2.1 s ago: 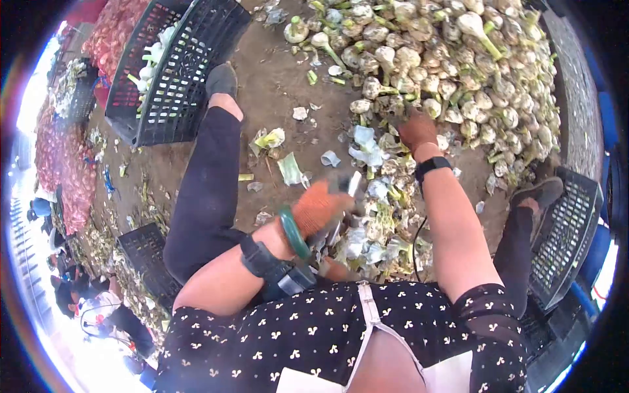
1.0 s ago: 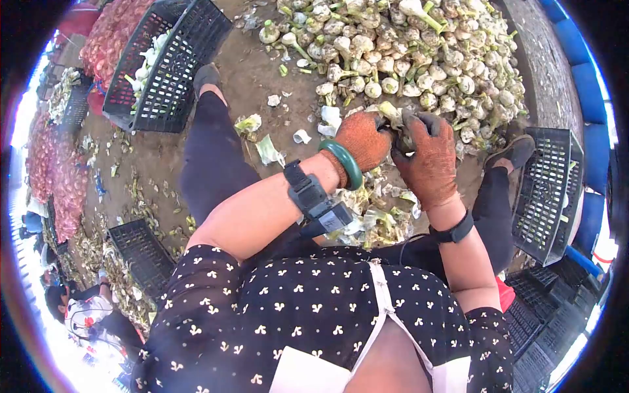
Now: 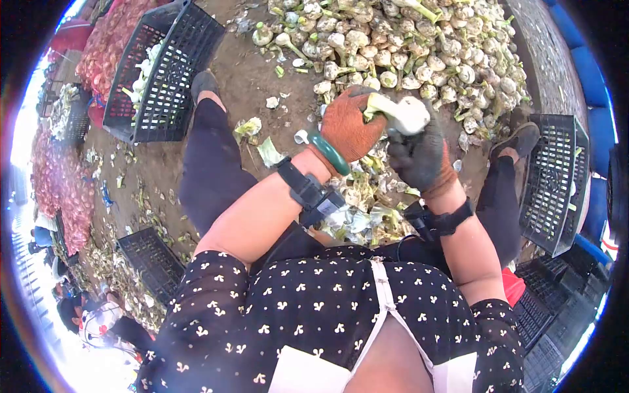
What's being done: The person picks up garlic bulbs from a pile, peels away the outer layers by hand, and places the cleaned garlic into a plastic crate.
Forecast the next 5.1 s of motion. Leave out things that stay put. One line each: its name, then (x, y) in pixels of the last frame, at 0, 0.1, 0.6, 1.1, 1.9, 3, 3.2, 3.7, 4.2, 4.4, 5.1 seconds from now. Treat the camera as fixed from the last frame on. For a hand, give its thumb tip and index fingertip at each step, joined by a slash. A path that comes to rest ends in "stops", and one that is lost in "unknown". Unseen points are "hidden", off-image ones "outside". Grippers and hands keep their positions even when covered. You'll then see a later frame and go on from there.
small metal knife: hidden hidden hidden hidden hidden (340, 177) (354, 165) (399, 128) hidden hidden hidden
garlic bulb with green stem: (407, 115) (408, 121) (397, 132) (375, 183) (396, 136) hidden hidden hidden hidden hidden hidden
garlic bulb with long stem: hidden hidden (381, 109) (381, 109) (381, 109) (381, 109) (376, 106) (432, 126) (416, 131) (411, 143) (427, 132)
left hand: (383, 125)/(385, 111) (386, 125)/(386, 110) (355, 123)/(354, 106) (366, 149)/(374, 134) (387, 154)/(395, 138) (342, 190)/(344, 179) (341, 200)/(355, 183) (402, 132)/(409, 124) (392, 128)/(386, 119) (401, 135)/(399, 122) (372, 103)/(364, 85)
right hand: (424, 107)/(392, 110) (425, 110)/(400, 107) (425, 109)/(392, 114) (379, 190)/(369, 171) (419, 146)/(410, 127) (383, 109)/(379, 95) (376, 111)/(376, 93) (455, 103)/(413, 113) (442, 106)/(403, 124) (438, 109)/(399, 129) (459, 108)/(427, 107)

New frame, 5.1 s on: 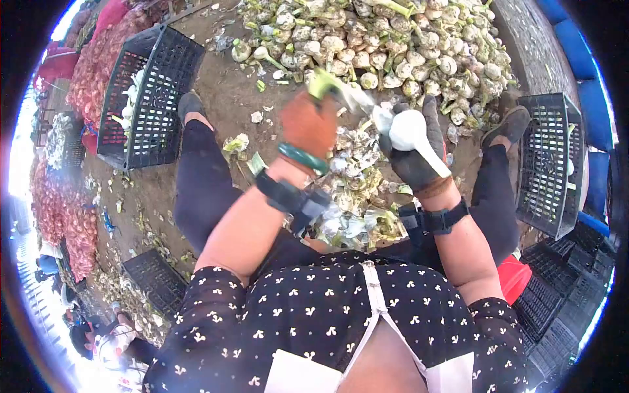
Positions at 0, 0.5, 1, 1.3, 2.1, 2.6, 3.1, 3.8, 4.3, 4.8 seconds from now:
garlic bulb with long stem: (408, 131) (381, 144) (383, 145) (372, 152) (404, 135) (580, 150) hidden hidden hidden hidden
garlic bulb with short stem: hidden hidden hidden hidden hidden hidden (411, 74) (396, 117) (400, 128) (404, 135)
left hand: (345, 109)/(336, 93) (357, 136)/(357, 122) (361, 151)/(360, 127) (353, 135)/(345, 115) (381, 160)/(378, 142) (348, 220)/(352, 216) (366, 133)/(372, 126) (372, 125)/(378, 124) (373, 137)/(374, 125) (350, 118)/(359, 119)
right hand: (434, 103)/(401, 107) (385, 141)/(369, 133) (391, 137)/(379, 132) (375, 166)/(366, 149) (401, 141)/(399, 129) (401, 74)/(407, 55) (421, 68)/(407, 62) (398, 129)/(401, 96) (416, 106)/(383, 116) (408, 112)/(396, 114)

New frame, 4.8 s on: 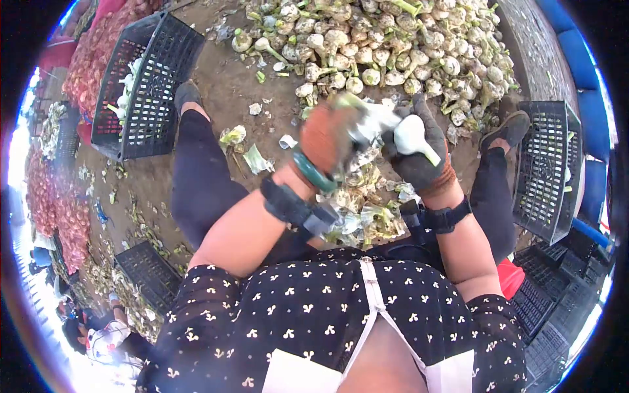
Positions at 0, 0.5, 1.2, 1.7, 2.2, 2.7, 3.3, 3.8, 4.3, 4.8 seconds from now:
small metal knife: hidden hidden hidden (236, 120) (298, 127) (380, 140) (369, 136) (347, 160) (354, 150) (361, 140)
garlic bulb with short stem: (410, 135) (387, 140) (381, 138) (108, 61) hidden hidden hidden hidden hidden hidden
garlic bulb with thin stem: hidden hidden hidden hidden (377, 104) (406, 138) (405, 131) (400, 136) (404, 130) (394, 130)
left hand: (356, 114)/(365, 116) (362, 150)/(368, 131) (365, 156)/(368, 134) (218, 71)/(230, 66) (303, 122)/(306, 121) (383, 144)/(395, 130) (377, 136)/(381, 130) (383, 129)/(379, 139) (382, 146)/(382, 120) (363, 122)/(359, 98)
right hand: (415, 112)/(402, 112) (384, 154)/(378, 130) (412, 126)/(394, 120) (380, 122)/(375, 105) (376, 92)/(370, 90) (399, 150)/(405, 115) (394, 146)/(402, 110) (393, 157)/(395, 112) (404, 126)/(403, 109) (412, 115)/(388, 108)

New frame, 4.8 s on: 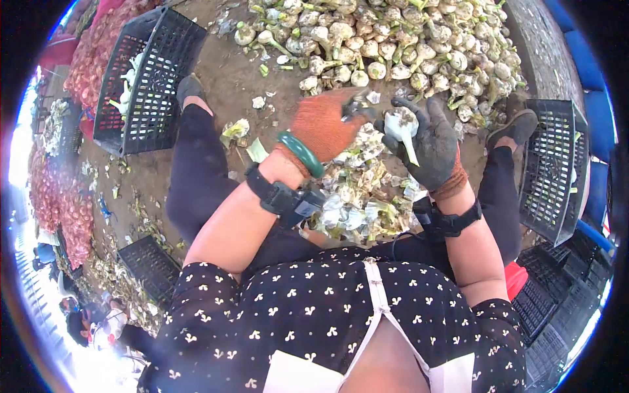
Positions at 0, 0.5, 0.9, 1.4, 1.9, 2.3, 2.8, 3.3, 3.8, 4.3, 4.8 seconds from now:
small metal knife: (365, 134) (371, 125) (378, 129) (374, 132) hidden hidden hidden hidden (218, 115) (285, 113) (358, 125)
garlic bulb with thin stem: (400, 125) (385, 140) (391, 130) (391, 134) (389, 160) (391, 140) (389, 136) (375, 140) (166, 53) hidden hidden
left hand: (367, 117)/(363, 92) (358, 126)/(360, 102) (371, 132)/(369, 114) (366, 143)/(367, 123) (360, 133)/(362, 113) (377, 159)/(373, 140) (365, 158)/(365, 141) (377, 168)/(374, 166) (204, 78)/(222, 71) (287, 103)/(294, 104) (357, 125)/(358, 126)
right hand: (419, 110)/(394, 102) (386, 150)/(380, 121) (394, 134)/(389, 124) (393, 140)/(388, 128) (395, 176)/(384, 151) (436, 107)/(415, 108) (398, 128)/(390, 128) (382, 130)/(376, 119) (408, 130)/(409, 128) (439, 94)/(431, 78) (399, 113)/(405, 93)

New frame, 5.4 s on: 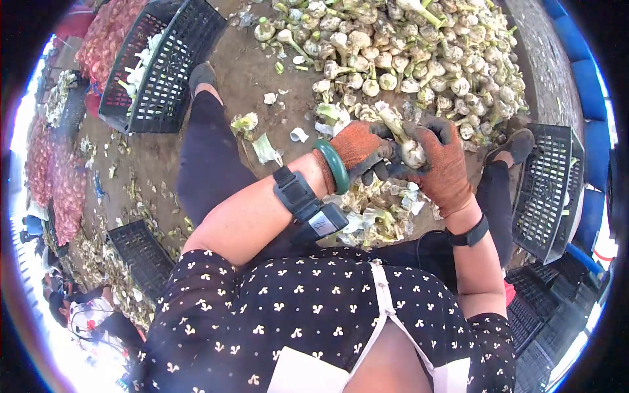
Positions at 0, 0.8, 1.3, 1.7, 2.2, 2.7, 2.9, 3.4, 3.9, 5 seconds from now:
small metal knife: (389, 153) hidden hidden hidden (395, 137) hidden hidden hidden hidden (382, 133)
large garlic bulb with thick stem: (411, 150) (418, 120) (411, 129) (407, 144) (414, 143) (417, 155) (411, 155) (418, 160) (408, 171) (410, 135)
left hand: (388, 157)/(392, 154) (389, 128)/(392, 116) (390, 123)/(391, 121) (353, 109)/(351, 104) (386, 144)/(394, 122) (390, 147)/(401, 120) (393, 158)/(399, 136) (377, 126)/(378, 108) (392, 154)/(392, 140) (393, 134)/(387, 144)
right hand: (401, 172)/(409, 127) (438, 121)/(403, 114) (412, 140)/(411, 115) (424, 128)/(397, 124) (421, 143)/(409, 129) (419, 159)/(403, 138) (424, 146)/(406, 140) (427, 159)/(412, 137) (414, 164)/(403, 151) (402, 157)/(420, 113)

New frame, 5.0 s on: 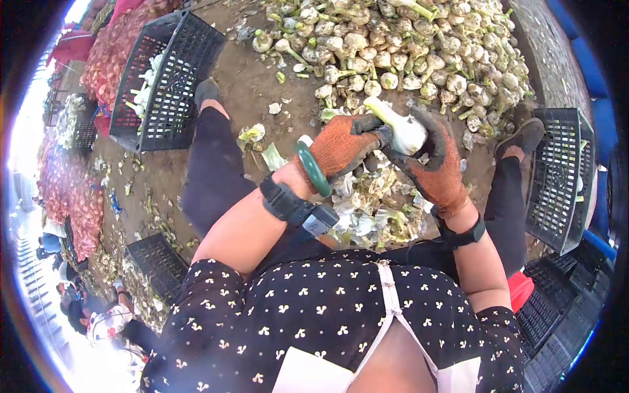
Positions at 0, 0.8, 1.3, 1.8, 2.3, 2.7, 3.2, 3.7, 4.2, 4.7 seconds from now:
small metal knife: (378, 136) hidden hidden hidden hidden hidden hidden hidden (368, 147) hidden
large garlic bulb with thick stem: (407, 135) (422, 138) (410, 142) (396, 166) (387, 135) (379, 136) (391, 151) (435, 132) (593, 167) hidden
garlic bulb with pale stem: hidden hidden hidden hidden hidden hidden hidden hidden (460, 80) (455, 99)
left hand: (389, 136)/(385, 146) (395, 161)/(414, 144) (368, 118)/(360, 102) (384, 146)/(386, 126) (395, 157)/(391, 134) (392, 157)/(379, 129) (394, 175)/(392, 142) (402, 159)/(393, 117) (375, 160)/(379, 145) (380, 137)/(381, 126)
right hand: (401, 157)/(415, 111) (410, 142)/(415, 126) (404, 148)/(399, 132) (405, 170)/(396, 151) (415, 135)/(410, 126) (406, 149)/(411, 133) (414, 144)/(416, 125) (446, 125)/(432, 120) (462, 85)/(467, 73) (448, 102)/(454, 93)

